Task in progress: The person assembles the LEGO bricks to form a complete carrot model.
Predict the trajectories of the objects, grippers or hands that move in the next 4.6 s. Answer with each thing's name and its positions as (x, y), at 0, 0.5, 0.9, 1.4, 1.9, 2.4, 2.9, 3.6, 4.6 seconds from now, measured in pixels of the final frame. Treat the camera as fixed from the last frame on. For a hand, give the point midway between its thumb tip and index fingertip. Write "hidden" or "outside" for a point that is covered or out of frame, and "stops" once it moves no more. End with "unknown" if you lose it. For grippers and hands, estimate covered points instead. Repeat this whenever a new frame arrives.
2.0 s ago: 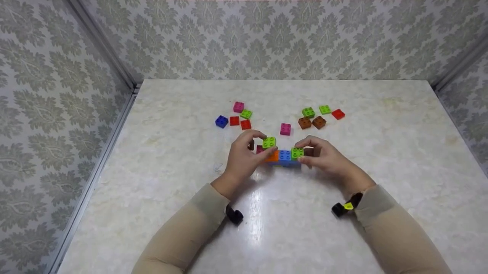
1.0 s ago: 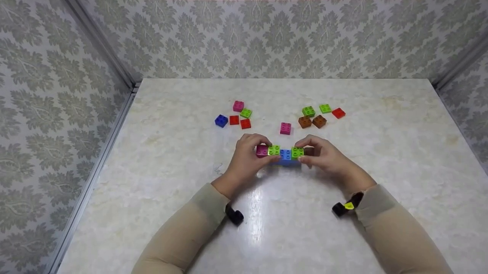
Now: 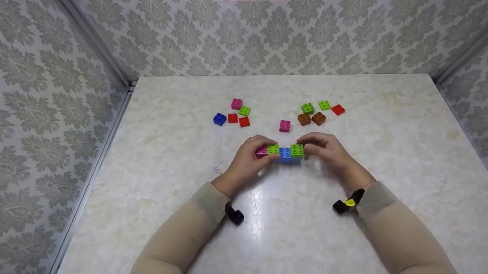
brown square brick: (319, 119) (319, 119) (319, 118) (320, 122) (318, 121) (302, 128) (289, 138) (285, 148) (285, 149)
right hand: (297, 142) (317, 118) (317, 117) (317, 122) (314, 119) (300, 126) (288, 136) (282, 146) (280, 148)

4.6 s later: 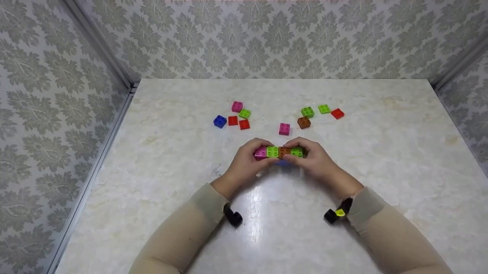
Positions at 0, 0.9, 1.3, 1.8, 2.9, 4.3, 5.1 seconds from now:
dark blue square brick: (220, 121) (220, 121) (220, 121) (221, 122) (234, 130) (265, 147) (266, 148)
left hand: (271, 151) (260, 138) (222, 121) (218, 122) (233, 127) (263, 144) (265, 145)

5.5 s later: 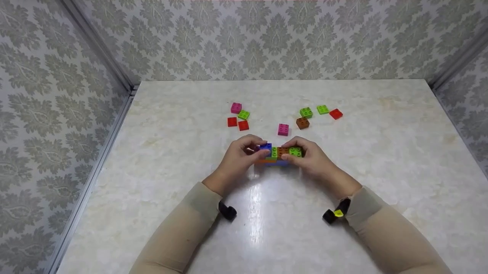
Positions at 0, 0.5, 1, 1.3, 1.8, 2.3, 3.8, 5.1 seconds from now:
brown square brick: (302, 123) (302, 123) (303, 123) (302, 126) (302, 129) (297, 134) (291, 150) (290, 149)
right hand: (277, 150) (302, 127) (301, 122) (300, 127) (297, 126) (290, 132) (285, 149) (284, 148)

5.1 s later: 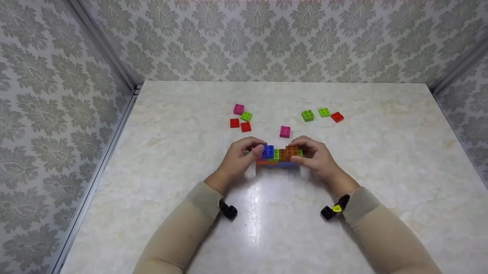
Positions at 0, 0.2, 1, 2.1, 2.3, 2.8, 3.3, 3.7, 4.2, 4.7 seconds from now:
pink square brick: (284, 132) (284, 132) (284, 132) (277, 124) (274, 124) (280, 139) (281, 148) stops
left hand: (261, 143) (258, 133) (277, 128) (270, 123) (268, 123) (274, 139) (274, 147) (274, 149) (276, 152) (276, 153)

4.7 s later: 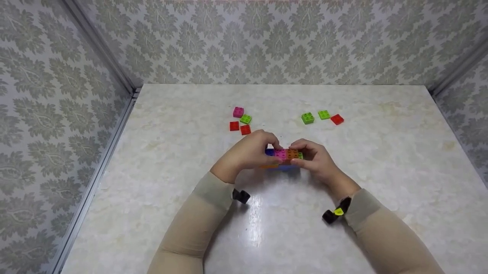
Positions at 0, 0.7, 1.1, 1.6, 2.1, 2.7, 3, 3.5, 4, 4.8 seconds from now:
pink square brick: (239, 112) (239, 112) (239, 112) (239, 112) (239, 112) (238, 107) (240, 112) (254, 125) (271, 143) (274, 149)
left hand: (276, 156) (276, 155) (262, 126) (236, 108) (235, 109) (234, 104) (238, 108) (253, 124) (269, 144) (271, 152)

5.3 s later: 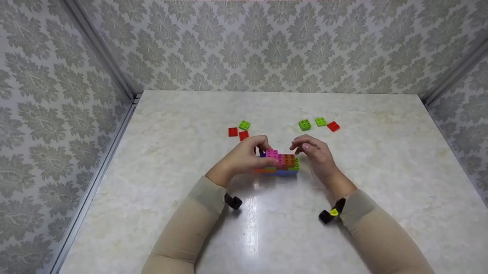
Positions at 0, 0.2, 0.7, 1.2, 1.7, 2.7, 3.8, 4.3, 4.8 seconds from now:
lime green square brick: (304, 125) (304, 125) (304, 125) (304, 125) (304, 128) (301, 140) (285, 155) stops
left hand: (268, 158) (270, 157) (269, 157) (269, 157) (269, 157) (269, 157) (268, 158) (269, 157) (250, 128)
right hand: (292, 143) (300, 127) (303, 117) (298, 121) (298, 126) (296, 138) (279, 155) stops

